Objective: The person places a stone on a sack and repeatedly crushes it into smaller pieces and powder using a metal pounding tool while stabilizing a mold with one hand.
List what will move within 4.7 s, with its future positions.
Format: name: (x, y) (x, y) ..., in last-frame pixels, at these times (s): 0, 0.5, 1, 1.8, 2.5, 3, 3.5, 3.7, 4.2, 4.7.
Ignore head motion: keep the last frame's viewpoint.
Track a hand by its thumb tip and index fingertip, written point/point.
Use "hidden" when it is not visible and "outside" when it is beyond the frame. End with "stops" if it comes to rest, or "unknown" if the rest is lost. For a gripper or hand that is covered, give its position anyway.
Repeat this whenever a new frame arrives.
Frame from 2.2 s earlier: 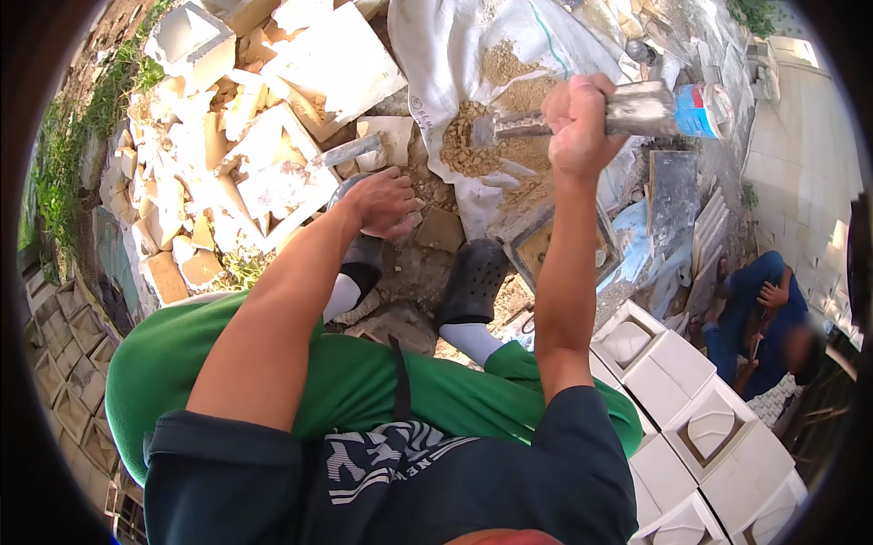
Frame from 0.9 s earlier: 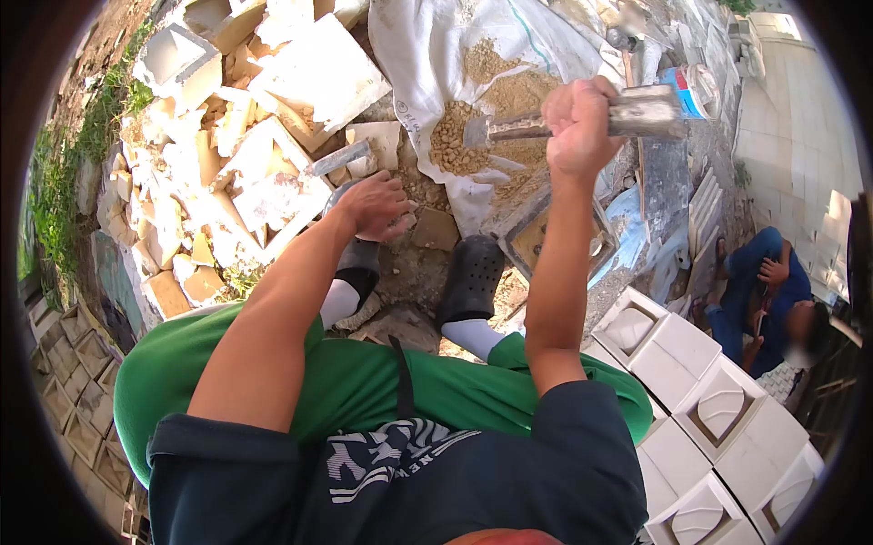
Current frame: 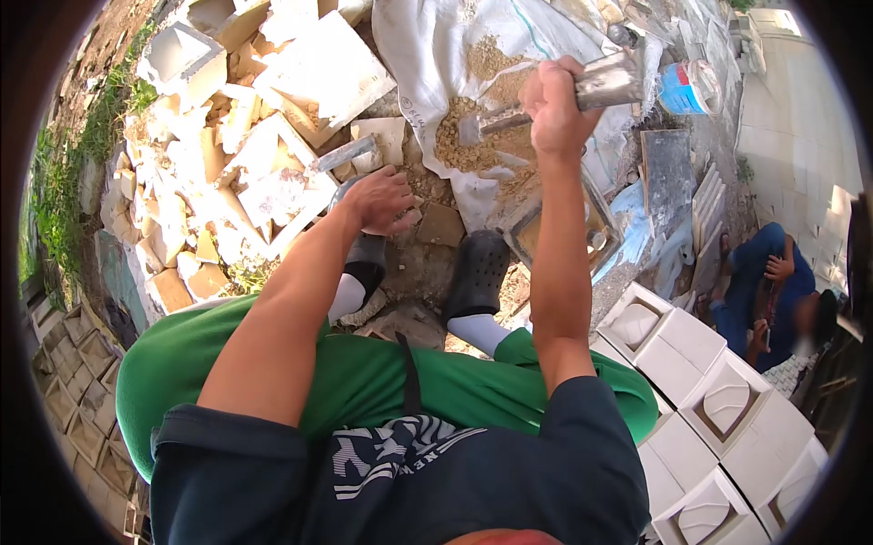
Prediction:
metal pounding tool: (551, 99) (558, 120) (546, 104) (577, 101) (541, 100) (535, 106) (541, 112) (565, 98) (571, 164) (598, 121)
right hand: (542, 67)/(552, 96) (557, 88)/(565, 113) (545, 73)/(557, 98) (583, 68)/(591, 94) (554, 76)/(557, 99) (541, 75)/(545, 93) (544, 78)/(551, 99) (554, 68)/(564, 91) (577, 138)/(581, 154) (602, 85)/(608, 115)

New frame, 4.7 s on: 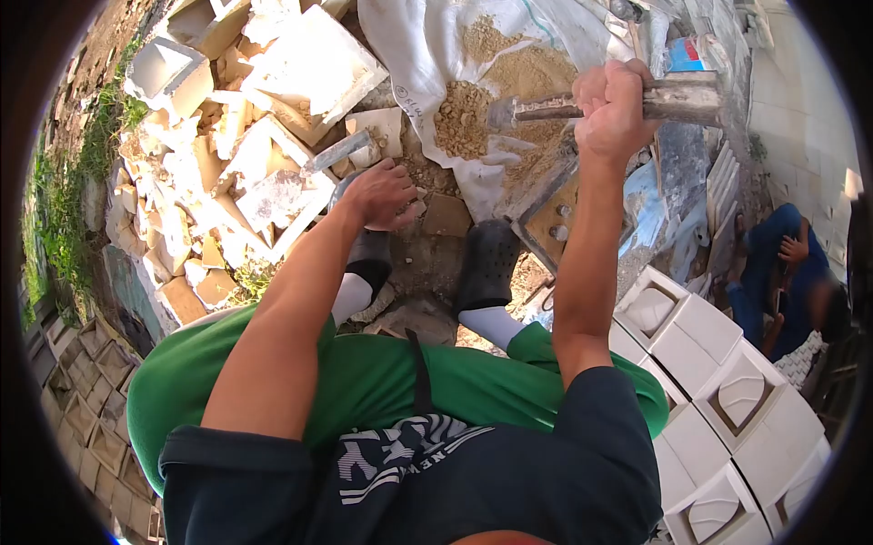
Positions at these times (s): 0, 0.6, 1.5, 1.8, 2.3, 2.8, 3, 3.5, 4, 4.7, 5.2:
metal pounding tool: (604, 105) (595, 96) (534, 100) (596, 101) (590, 101) (600, 96) (527, 110) (513, 113) (539, 99) (510, 106) (525, 121)
right hand: (607, 65)/(616, 98) (593, 55)/(603, 89) (529, 73)/(541, 91) (587, 68)/(599, 97) (579, 62)/(590, 94) (592, 53)/(603, 89) (529, 80)/(538, 102) (501, 86)/(513, 109) (508, 65)/(520, 97) (494, 78)/(499, 104) (521, 88)/(530, 112)

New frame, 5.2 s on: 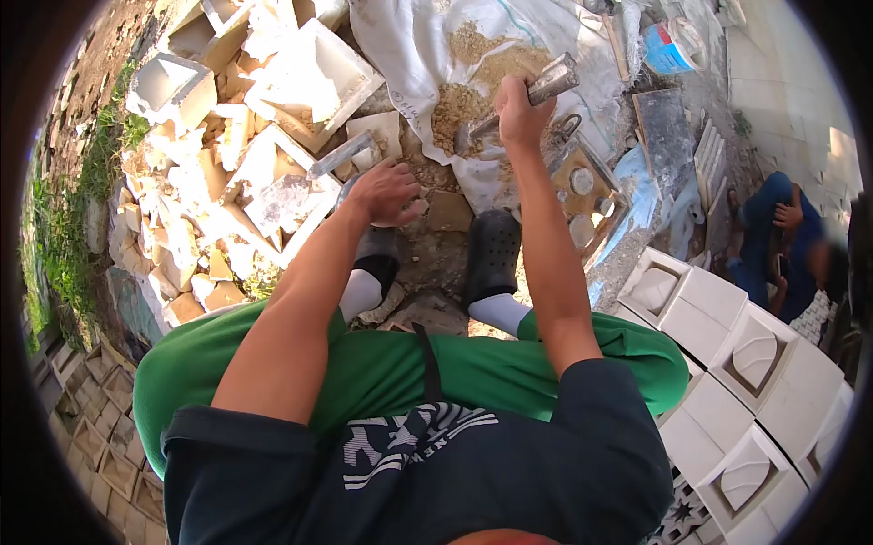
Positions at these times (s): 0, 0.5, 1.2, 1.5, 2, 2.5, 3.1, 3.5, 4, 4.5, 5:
metal pounding tool: (516, 105) (532, 116) (542, 103) (523, 113) (535, 95) (563, 70) (534, 100) (554, 89) (538, 61) (530, 70) (570, 85)
right hand: (509, 77)/(520, 96) (523, 85)/(528, 105) (527, 78)/(539, 100) (519, 83)/(526, 103) (514, 71)/(520, 92) (539, 46)/(552, 73) (521, 77)/(528, 95) (540, 61)/(550, 84) (514, 37)/(531, 62) (507, 49)/(521, 71) (569, 54)/(582, 79)

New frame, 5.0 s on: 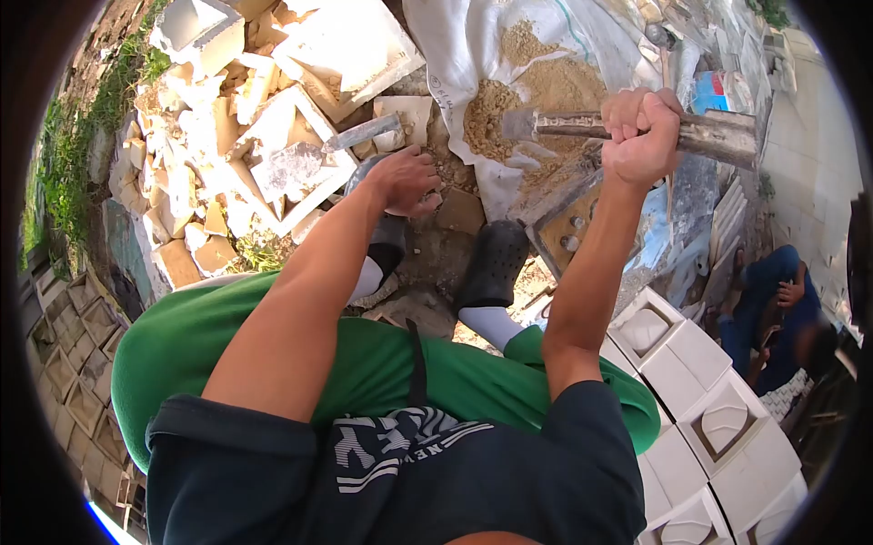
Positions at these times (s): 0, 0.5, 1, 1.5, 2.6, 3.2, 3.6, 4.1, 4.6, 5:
metal pounding tool: (630, 129) (615, 109) (594, 99) (575, 89) (577, 94) (508, 69) (556, 31) (561, 73) (553, 101) (569, 72)
left hand: (436, 200)/(423, 188) (436, 200)/(424, 188) (436, 200)/(424, 189) (436, 201)/(425, 190) (489, 175)/(484, 136) (543, 57)/(528, 83) (593, 42)/(570, 65) (588, 69)/(569, 90) (580, 79)/(562, 102) (601, 61)/(575, 78)
right hand: (639, 96)/(644, 127) (614, 78)/(622, 105) (589, 67)/(596, 93) (570, 63)/(576, 86) (569, 76)/(564, 84) (576, 178)/(611, 182) (571, 181)/(607, 181) stops

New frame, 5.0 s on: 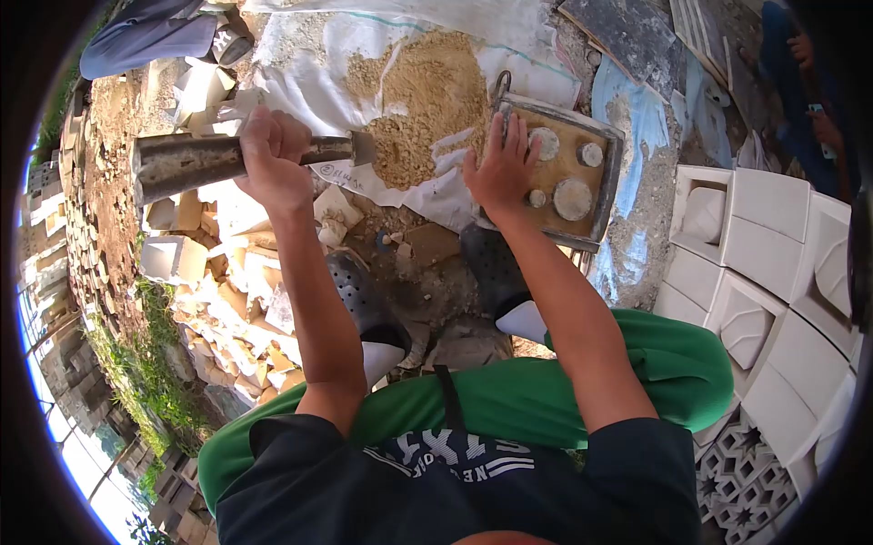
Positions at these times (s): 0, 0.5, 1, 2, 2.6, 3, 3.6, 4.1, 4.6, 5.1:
metal pounding tool: (259, 155) (272, 150) (287, 135) (308, 117) (276, 126) (278, 133) (301, 127) (343, 111) (325, 108) (300, 102)
left hand: (269, 114)/(274, 146) (290, 112)/(294, 143) (292, 103)/(296, 132) (311, 88)/(315, 119) (284, 87)/(291, 122) (280, 94)/(285, 128) (311, 91)/(316, 122) (349, 80)/(350, 109) (337, 78)/(340, 105) (320, 68)/(327, 98)

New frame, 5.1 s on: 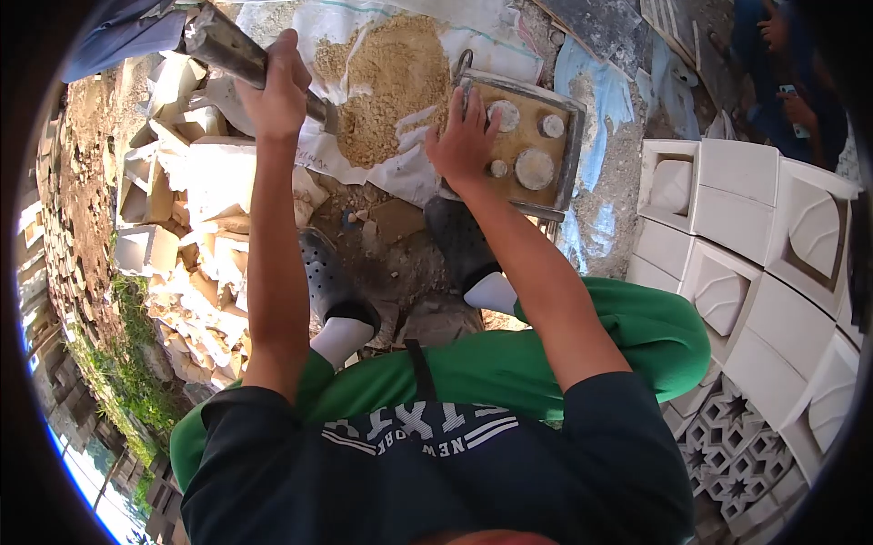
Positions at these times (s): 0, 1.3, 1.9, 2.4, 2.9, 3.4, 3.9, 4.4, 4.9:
metal pounding tool: (266, 74) (233, 132) (284, 147) (284, 132) (280, 124) (258, 118) (251, 106) (281, 104) (304, 109)
left hand: (286, 42)/(291, 69) (239, 96)/(248, 130) (271, 109)/(273, 136) (282, 100)/(286, 125) (280, 92)/(286, 119) (264, 84)/(274, 118) (278, 74)/(290, 102) (297, 69)/(302, 94) (306, 77)/(313, 97)

